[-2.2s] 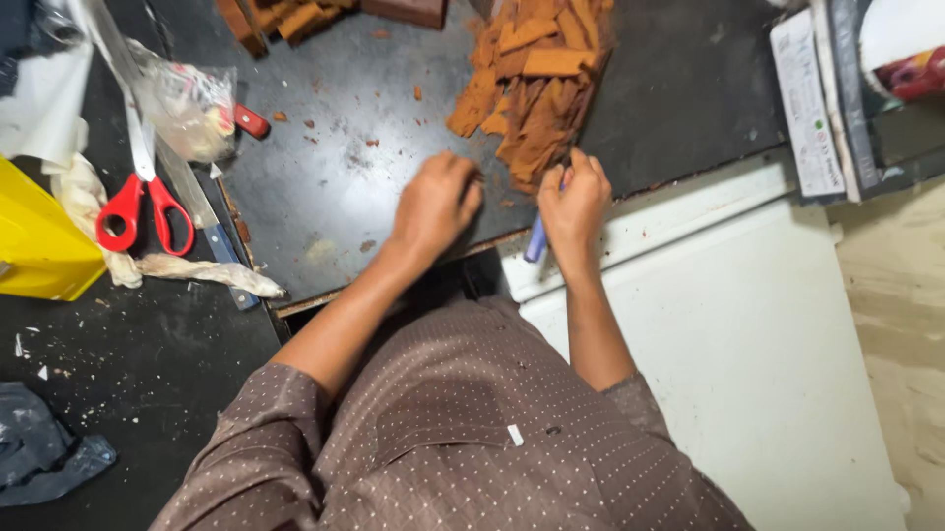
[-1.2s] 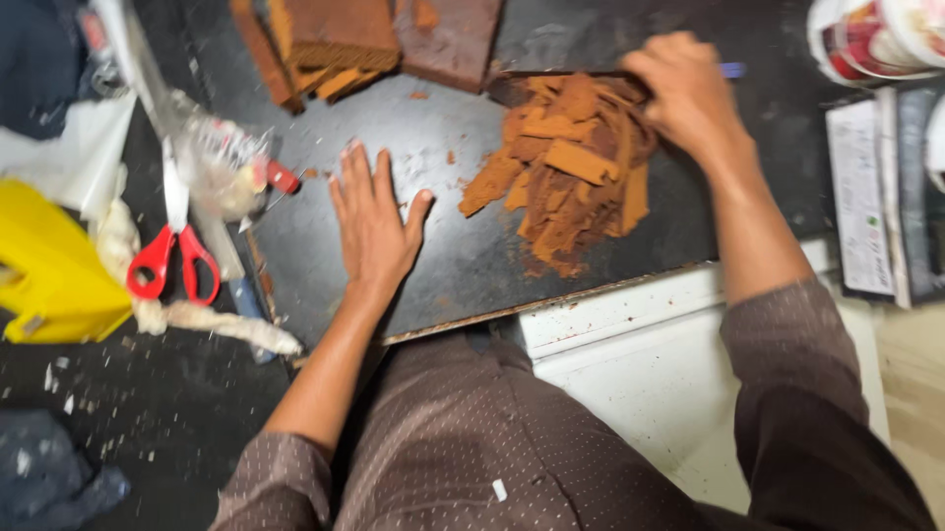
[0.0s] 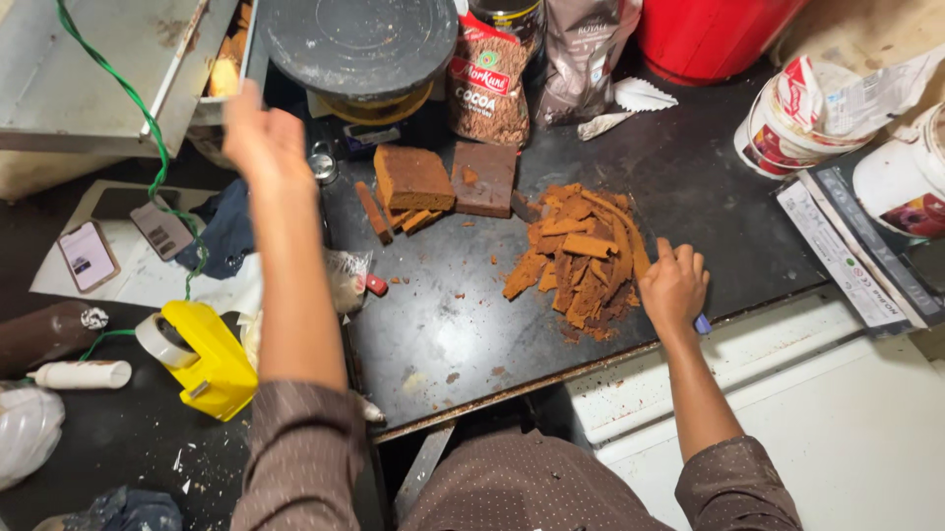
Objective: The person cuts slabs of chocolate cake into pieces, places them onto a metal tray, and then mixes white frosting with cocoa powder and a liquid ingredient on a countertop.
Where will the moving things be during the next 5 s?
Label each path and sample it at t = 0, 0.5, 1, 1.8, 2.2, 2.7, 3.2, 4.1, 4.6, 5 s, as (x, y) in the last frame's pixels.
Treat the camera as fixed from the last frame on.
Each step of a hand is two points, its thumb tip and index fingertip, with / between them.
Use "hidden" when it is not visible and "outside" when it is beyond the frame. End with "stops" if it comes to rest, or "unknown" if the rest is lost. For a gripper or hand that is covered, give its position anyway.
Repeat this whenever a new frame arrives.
palette knife with purple handle: (654, 258) (666, 260) (670, 248) (791, 275) (759, 268) (720, 258) (684, 249) (689, 271) (605, 234) (570, 291)
rectangular metal tray: (89, 66) (85, 50) (204, 48) (635, 381) (697, 510) (633, 439) (626, 431) (606, 424) (600, 413) (607, 420)
pile of cake scraps: (580, 258) (580, 258) (580, 258) (580, 258) (580, 258) (580, 258) (646, 276) (587, 322) (594, 306) (601, 361)
left hand: (247, 101)/(244, 120) (116, 56)/(156, 77) (238, 70)/(270, 73) (532, 375)/(524, 385) outside outside (559, 493)/(565, 498) (505, 427)/(508, 452) (497, 421)/(496, 439) (493, 422)/(500, 451)
right hand: (661, 265)/(662, 239) (670, 270)/(673, 243) (674, 255)/(677, 231) (789, 266)/(791, 271) unknown

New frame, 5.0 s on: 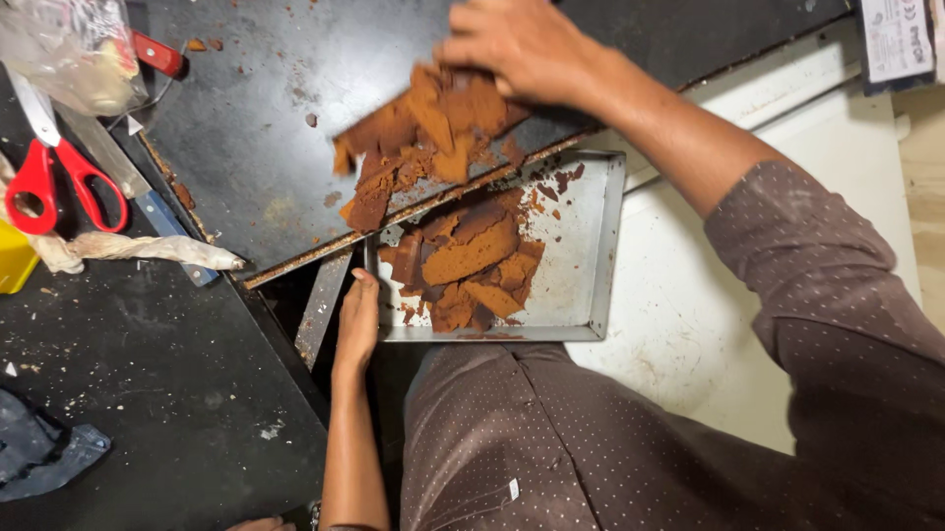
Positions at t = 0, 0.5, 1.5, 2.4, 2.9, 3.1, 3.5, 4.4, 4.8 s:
palette knife with purple handle: (443, 81) (444, 130) (446, 225) (618, 303) (689, 330) (745, 347) (917, 364) (777, 85) (693, 91)
rectangular metal tray: (495, 251) (493, 251) (488, 276) (484, 264) (495, 271) (538, 324) (671, 317) outside (308, 70)
pile of cake scraps: (461, 251) (480, 258) (472, 288) (466, 285) (479, 287) (523, 330) (711, 417) outside (304, 71)
left hand: (357, 268)/(377, 286) (353, 257)/(380, 275) (353, 276)/(379, 310) (350, 285)/(367, 299) (383, 304)/(373, 318) (423, 340)/(412, 360) (479, 269)/(472, 278) outside (63, 198)/(96, 230)

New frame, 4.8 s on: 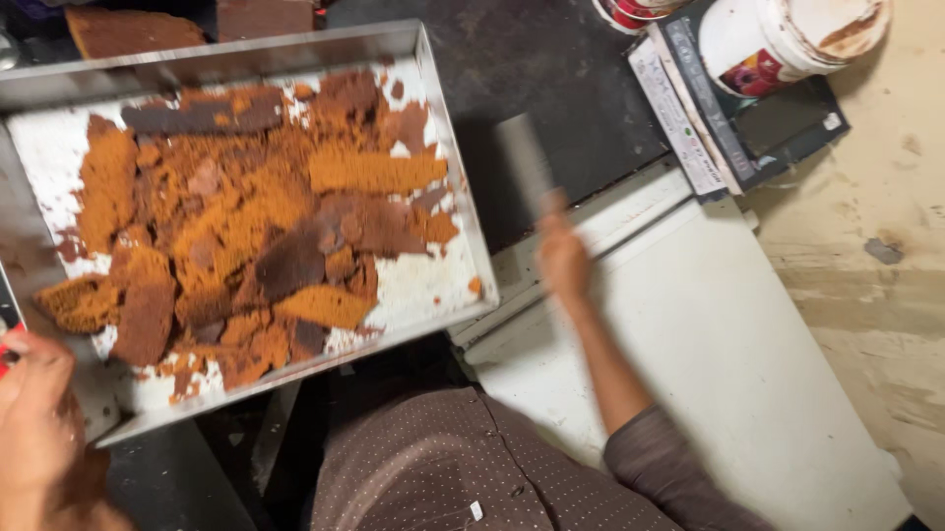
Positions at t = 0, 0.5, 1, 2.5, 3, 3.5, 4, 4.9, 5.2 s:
palette knife with purple handle: (543, 199) (594, 98) (495, 73) (344, 186) (285, 149) (258, 235) (418, 274) (672, 399) (603, 390)
rectangular metal tray: (244, 229) (322, 288) (343, 282) (401, 378) (425, 432) (412, 434) (423, 414) (445, 391) (447, 392)
pile of cake scraps: (244, 229) (315, 289) (339, 277) (390, 382) (409, 433) (400, 435) (410, 418) (436, 392) (436, 394)
small flat cake scrap: (338, 93) (338, 93) (338, 93) (293, 208) (276, 286) (276, 286) (353, 352) hidden hidden
left hand: (37, 352)/(62, 374) (169, 359)/(201, 402) (225, 347)/(249, 377) (294, 442)/(303, 447) (351, 483)/(353, 477) (336, 502)/(343, 508) (350, 466)/(352, 473) (355, 445)/(355, 450) (362, 444)/(356, 447)
right hand: (560, 221)/(566, 211) (594, 111)/(599, 99) (507, 87)/(504, 81) (363, 194)/(345, 187) (307, 150)/(288, 147) (311, 228)/(271, 225) (429, 267)/(409, 268) (664, 420)/(651, 396) (613, 404)/(604, 394)

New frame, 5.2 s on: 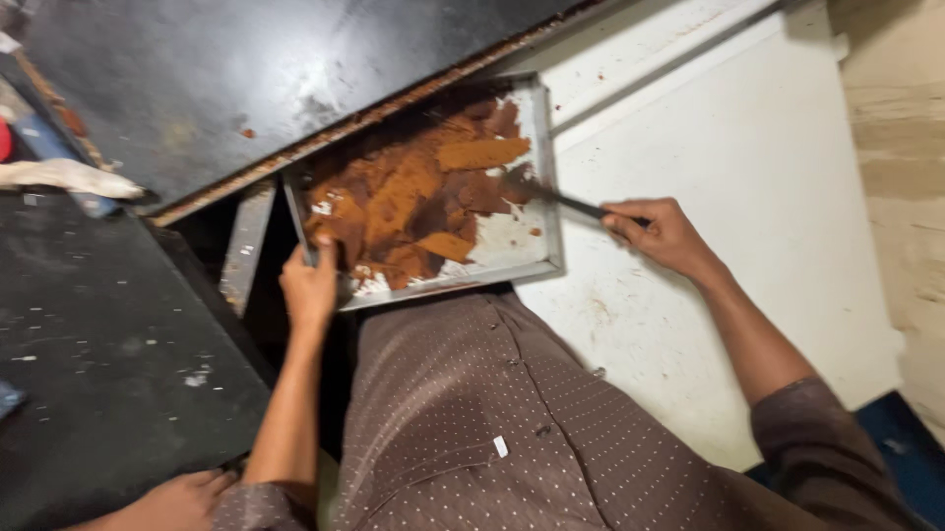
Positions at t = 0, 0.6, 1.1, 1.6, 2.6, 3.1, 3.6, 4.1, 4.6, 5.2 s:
palette knife with purple handle: (598, 212) (561, 160) (521, 102) outside outside outside (577, 84) (712, 42) (717, 53) (748, 86)
rectangular metal tray: (425, 195) (613, 259) (18, 192) outside outside outside hidden hidden hidden hidden
pile of cake scraps: (413, 195) (588, 252) outside outside outside outside hidden hidden hidden hidden
left hand: (328, 236)/(324, 246) (475, 229)/(453, 220) outside/(40, 428) (78, 448)/(118, 460) (172, 446)/(181, 451) (83, 311)/(71, 300) (541, 116)/(523, 136) outside unknown
right hand: (607, 226)/(598, 218) (773, 202)/(750, 207) (518, 121)/(507, 133) (272, 28)/(281, 22) (269, 24)/outside (363, 8)/(348, 20) (663, 40)/(649, 28) (743, 13)/outside (690, 53)/(691, 48) (748, 78)/(744, 61)

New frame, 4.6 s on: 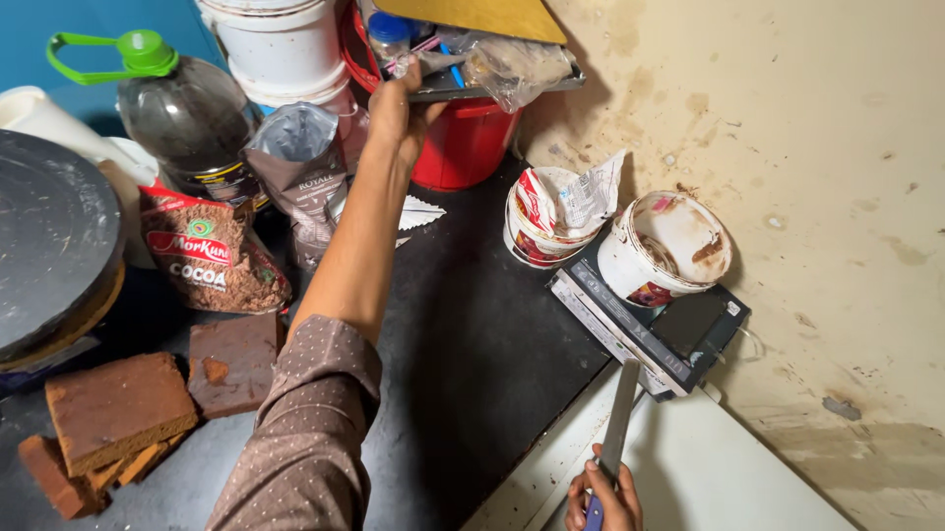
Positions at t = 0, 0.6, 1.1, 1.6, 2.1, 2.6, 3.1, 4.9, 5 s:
palette knife with purple handle: (611, 450) (640, 496) outside outside outside (607, 293) (593, 153) hidden (558, 252)
dark tray of supplies with gold cake board: (472, 41) (522, 154) outside outside (567, 381) stops
red bucket of frosting: (450, 118) (450, 118) (450, 118) (450, 118) (450, 118) (423, 85) (397, 94) hidden hidden
left hand: (412, 61)/(420, 64) (422, 182)/(437, 186) outside outside (476, 346)/(469, 334) (423, 73)/(395, 132) (412, 97)/(410, 117) (404, 189)/(404, 207) (405, 184)/(405, 202)
right hand: (592, 464)/(593, 449) (634, 496)/(626, 474) outside outside outside (611, 327)/(614, 306) (609, 173)/(606, 147) (575, 216)/(563, 198) (577, 277)/(565, 245)

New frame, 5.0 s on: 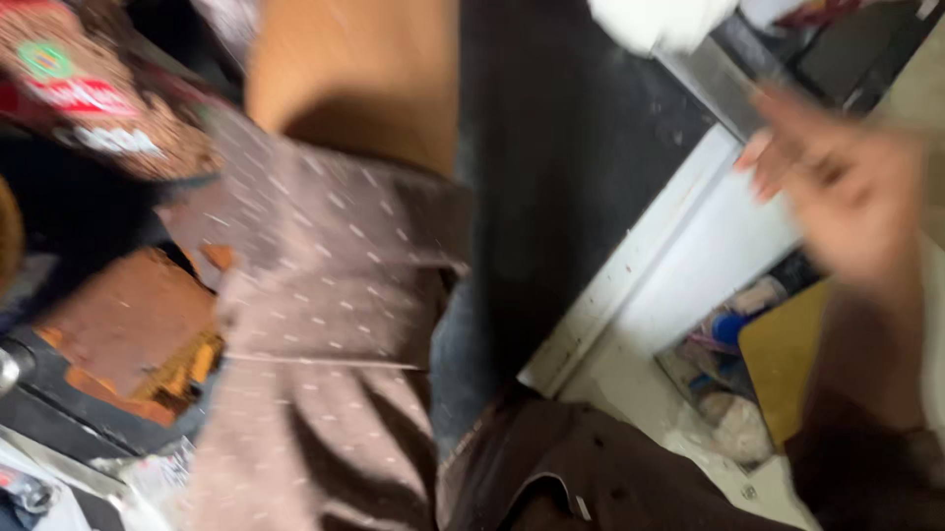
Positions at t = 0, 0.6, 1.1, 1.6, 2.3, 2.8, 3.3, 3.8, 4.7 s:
palette knife with purple handle: (746, 111) (696, 179) outside outside outside outside outside (619, 191) outside
dollop of white frosting: (657, 21) (517, 257) stops
right hand: (772, 159)/(763, 100) (721, 209)/(703, 190) outside outside outside outside outside (648, 218)/(638, 188) outside

